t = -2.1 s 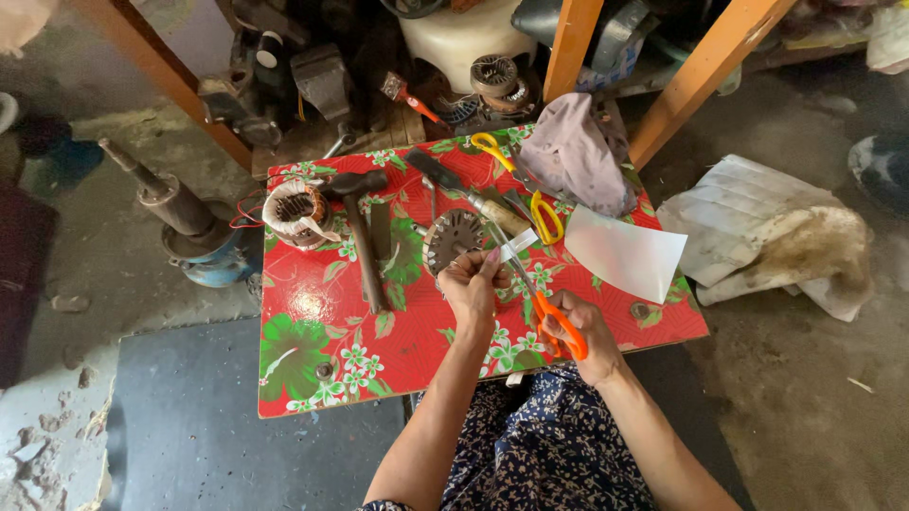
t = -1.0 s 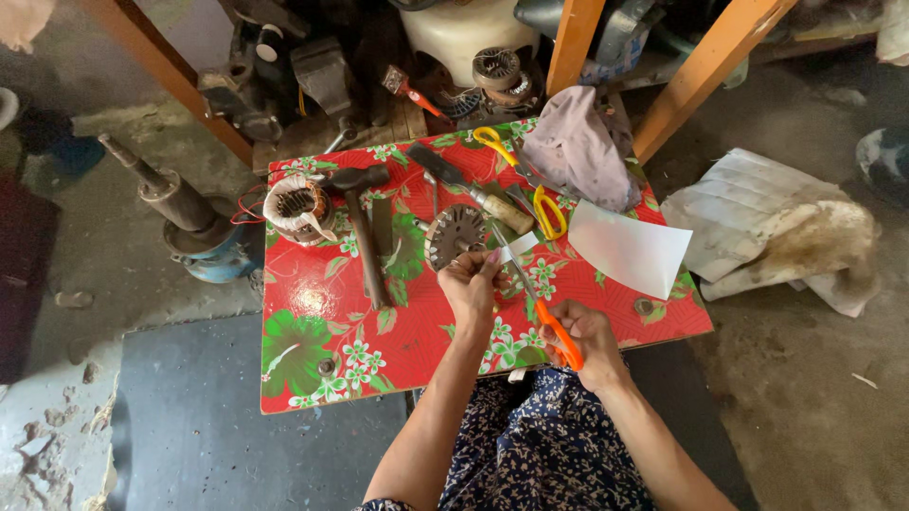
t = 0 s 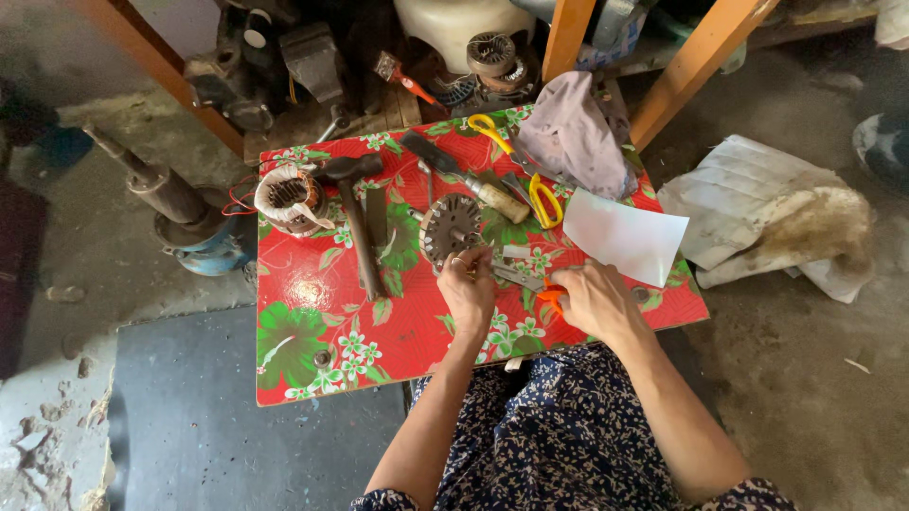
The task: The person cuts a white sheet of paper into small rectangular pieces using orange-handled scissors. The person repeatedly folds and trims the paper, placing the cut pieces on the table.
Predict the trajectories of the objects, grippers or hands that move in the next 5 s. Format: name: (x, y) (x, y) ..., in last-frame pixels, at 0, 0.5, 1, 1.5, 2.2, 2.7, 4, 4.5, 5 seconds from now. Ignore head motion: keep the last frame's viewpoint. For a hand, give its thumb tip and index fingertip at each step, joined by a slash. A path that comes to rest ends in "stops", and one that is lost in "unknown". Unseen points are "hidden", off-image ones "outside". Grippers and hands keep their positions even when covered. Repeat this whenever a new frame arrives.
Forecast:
orange-handled scissors: (541, 288) (582, 287) (582, 287) (582, 287) (582, 287) (582, 287) (582, 287) (582, 287) (549, 283)
left hand: (484, 256)/(483, 249) (490, 256)/(491, 253) (501, 254)/(503, 253) (516, 255)/(510, 238) (500, 246)/(502, 252) (504, 247)/(506, 249) (499, 249)/(503, 250) (499, 250)/(504, 252) (493, 254)/(494, 258)
right hand: (565, 296)/(559, 281) (517, 259)/(528, 248) (525, 240)/(527, 232) (526, 243)/(531, 246) (532, 243)/(524, 231) (525, 241)/(524, 241) (516, 251)/(519, 231) (515, 251)/(518, 231) (556, 269)/(556, 249)

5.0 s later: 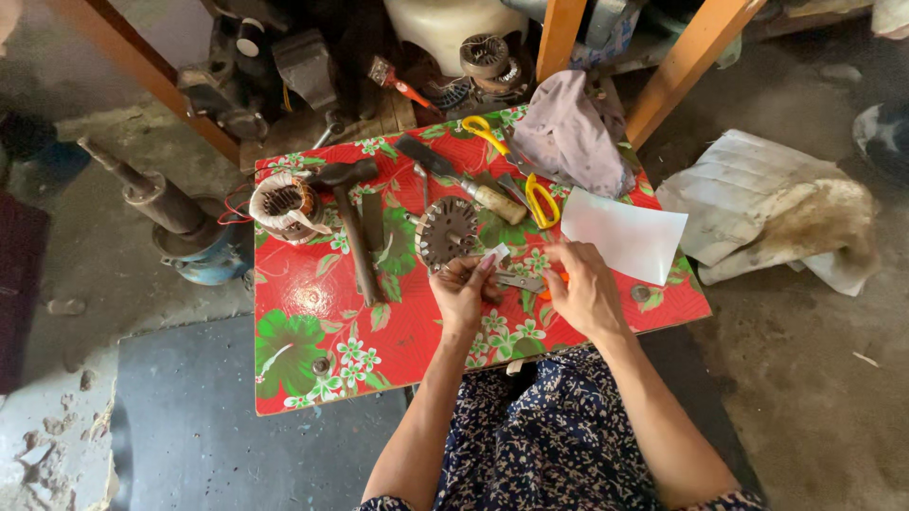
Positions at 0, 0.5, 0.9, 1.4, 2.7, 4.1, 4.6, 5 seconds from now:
orange-handled scissors: (543, 287) (545, 290) (570, 311) (553, 310) (537, 293) (543, 302) (542, 292) (535, 293)
right hand: (551, 273)/(550, 253) (573, 307)/(553, 277) (597, 332)/(588, 307) (553, 341)/(555, 318) (544, 307)/(546, 312) (546, 320)/(557, 320) (553, 311)/(562, 294) (559, 292)/(550, 279)

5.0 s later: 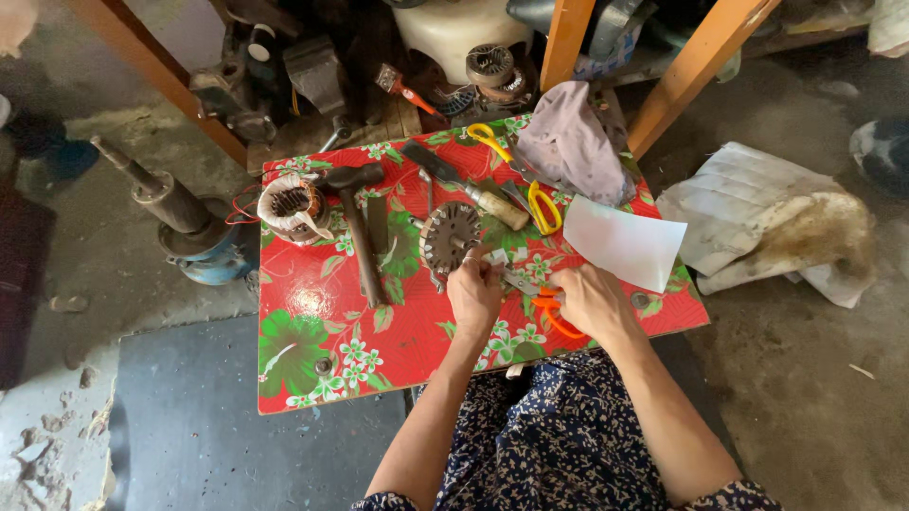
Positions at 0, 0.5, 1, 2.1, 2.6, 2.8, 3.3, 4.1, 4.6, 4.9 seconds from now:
orange-handled scissors: (540, 295) (561, 278) stops
white paper sheet: (625, 243) (638, 241) (620, 242) (628, 256) (632, 255) (630, 256) (630, 257) (631, 262) (622, 262) (607, 262)
round slotted metal motor core: (452, 234) (452, 234) (452, 234) (454, 237) (458, 234) (453, 219) (428, 209) stops
left hand: (492, 270)/(491, 251) (495, 268)/(493, 265) (490, 271)/(488, 255) (457, 242)/(436, 225) (449, 235)/(409, 183) (439, 219)/(391, 161) (421, 206)/(372, 166) (441, 215)/(400, 171) (495, 250)/(489, 238) (504, 265)/(501, 245)
right hand: (564, 295)/(555, 281) (559, 250)/(580, 227) (563, 256)/(565, 237) (560, 257)/(563, 240) (560, 256)/(564, 239) (561, 256)/(564, 238) (561, 257)/(564, 238) (566, 255)/(567, 242) (564, 265)/(563, 262) (547, 278)/(545, 272)

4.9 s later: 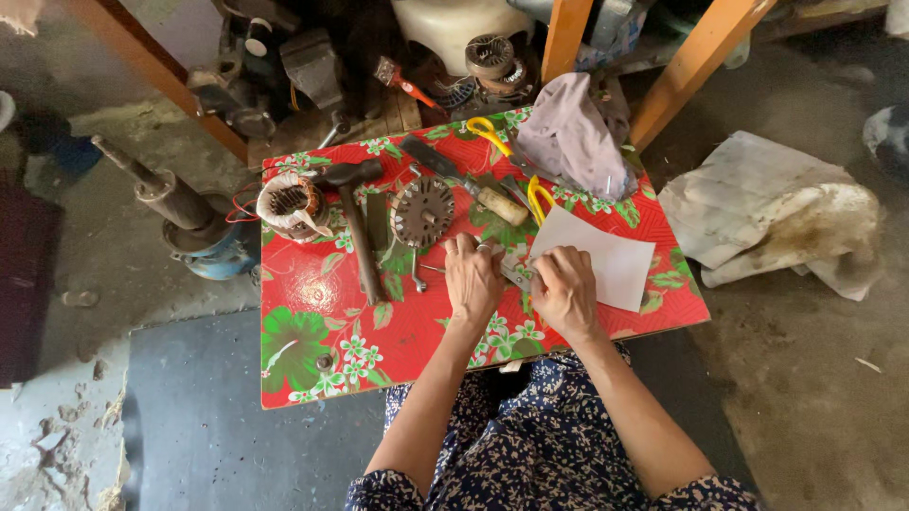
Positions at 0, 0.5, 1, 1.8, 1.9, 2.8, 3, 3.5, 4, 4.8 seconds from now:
orange-handled scissors: (527, 285) (527, 285) (527, 285) (527, 285) (527, 285) (514, 298) (519, 296) (503, 291) stops
small white paper strip: hidden hidden hidden (492, 256) (490, 255) (473, 250) stops
left hand: (496, 260)/(493, 240) (497, 256)/(484, 244) (495, 254)/(492, 248) (482, 256)/(483, 254) (481, 259)/(480, 244) (470, 252)/(475, 251) (474, 254)/(477, 256) stops
right hand: (538, 273)/(535, 267) (528, 271)/(535, 254) (532, 270)/(535, 251) (510, 253)/(505, 248) (499, 260)/(502, 257) (554, 317)/(553, 294) (560, 322)/(554, 306) (508, 343)/(525, 302) (508, 330)/(522, 297) (510, 330)/(521, 298)

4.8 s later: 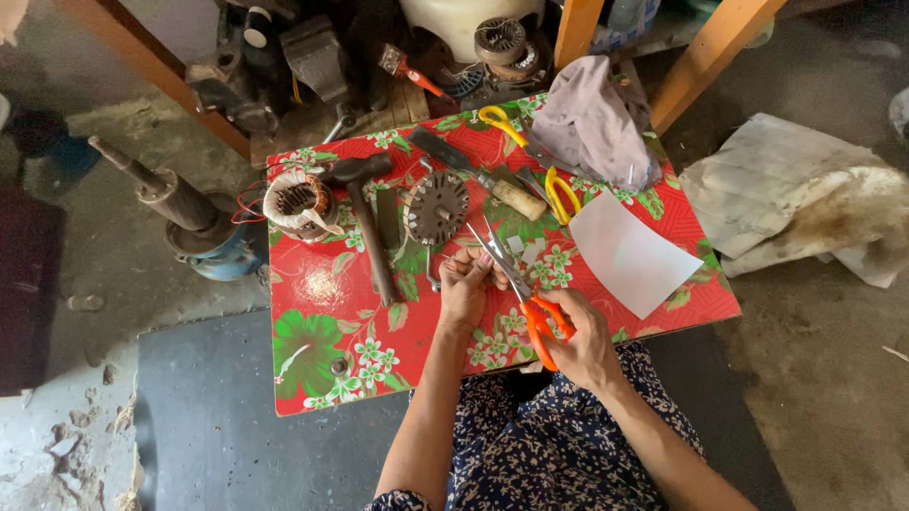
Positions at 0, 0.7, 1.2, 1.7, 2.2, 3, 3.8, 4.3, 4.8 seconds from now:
orange-handled scissors: (527, 299) (531, 303) (534, 306) (534, 305) (538, 307) (557, 187) (581, 227) stops
white paper sheet: (633, 254) (633, 254) (633, 254) (633, 254) (633, 254) (633, 254) (633, 254) (641, 279) (583, 255)
left hand: (487, 255)/(493, 258) (487, 255)/(494, 258) (488, 256)/(495, 256) (487, 254)/(493, 256) (488, 254)/(494, 256) (492, 253)/(496, 254) (494, 255)/(491, 238) (494, 252)/(491, 236) (501, 250)/(498, 238)
right hand: (530, 331)/(540, 298) (530, 335)/(539, 302) (540, 331)/(536, 309) (543, 329)/(541, 301) (545, 327)/(546, 300) (589, 190)/(583, 169) (560, 272)/(593, 230) (578, 255)/(585, 252) (541, 281)/(528, 263)

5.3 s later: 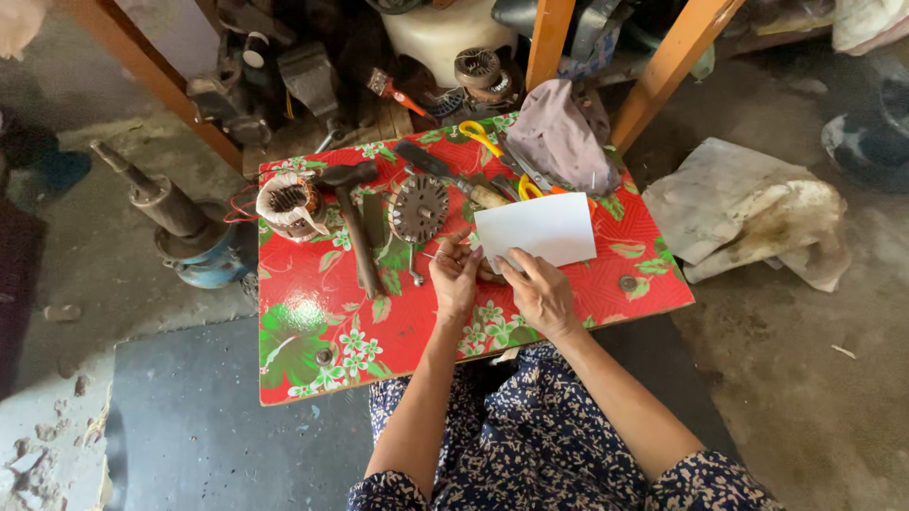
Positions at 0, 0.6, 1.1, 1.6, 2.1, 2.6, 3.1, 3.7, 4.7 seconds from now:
white paper sheet: (535, 233) (529, 219) (514, 206) (524, 205) (524, 203) (537, 201) (535, 197) (538, 200) (533, 214)
left hand: (479, 251)/(471, 232) (480, 252)/(478, 249) (480, 249)/(476, 252) (484, 252)/(481, 254) (490, 253)/(474, 242) (486, 246)/(488, 239) (495, 254)/(497, 257) (492, 253)/(497, 253) (488, 251)/(488, 251)
right hand: (518, 278)/(499, 258) (516, 270)/(508, 260) (519, 275)/(517, 271) (520, 255)/(524, 253) (510, 252)/(510, 247) stops

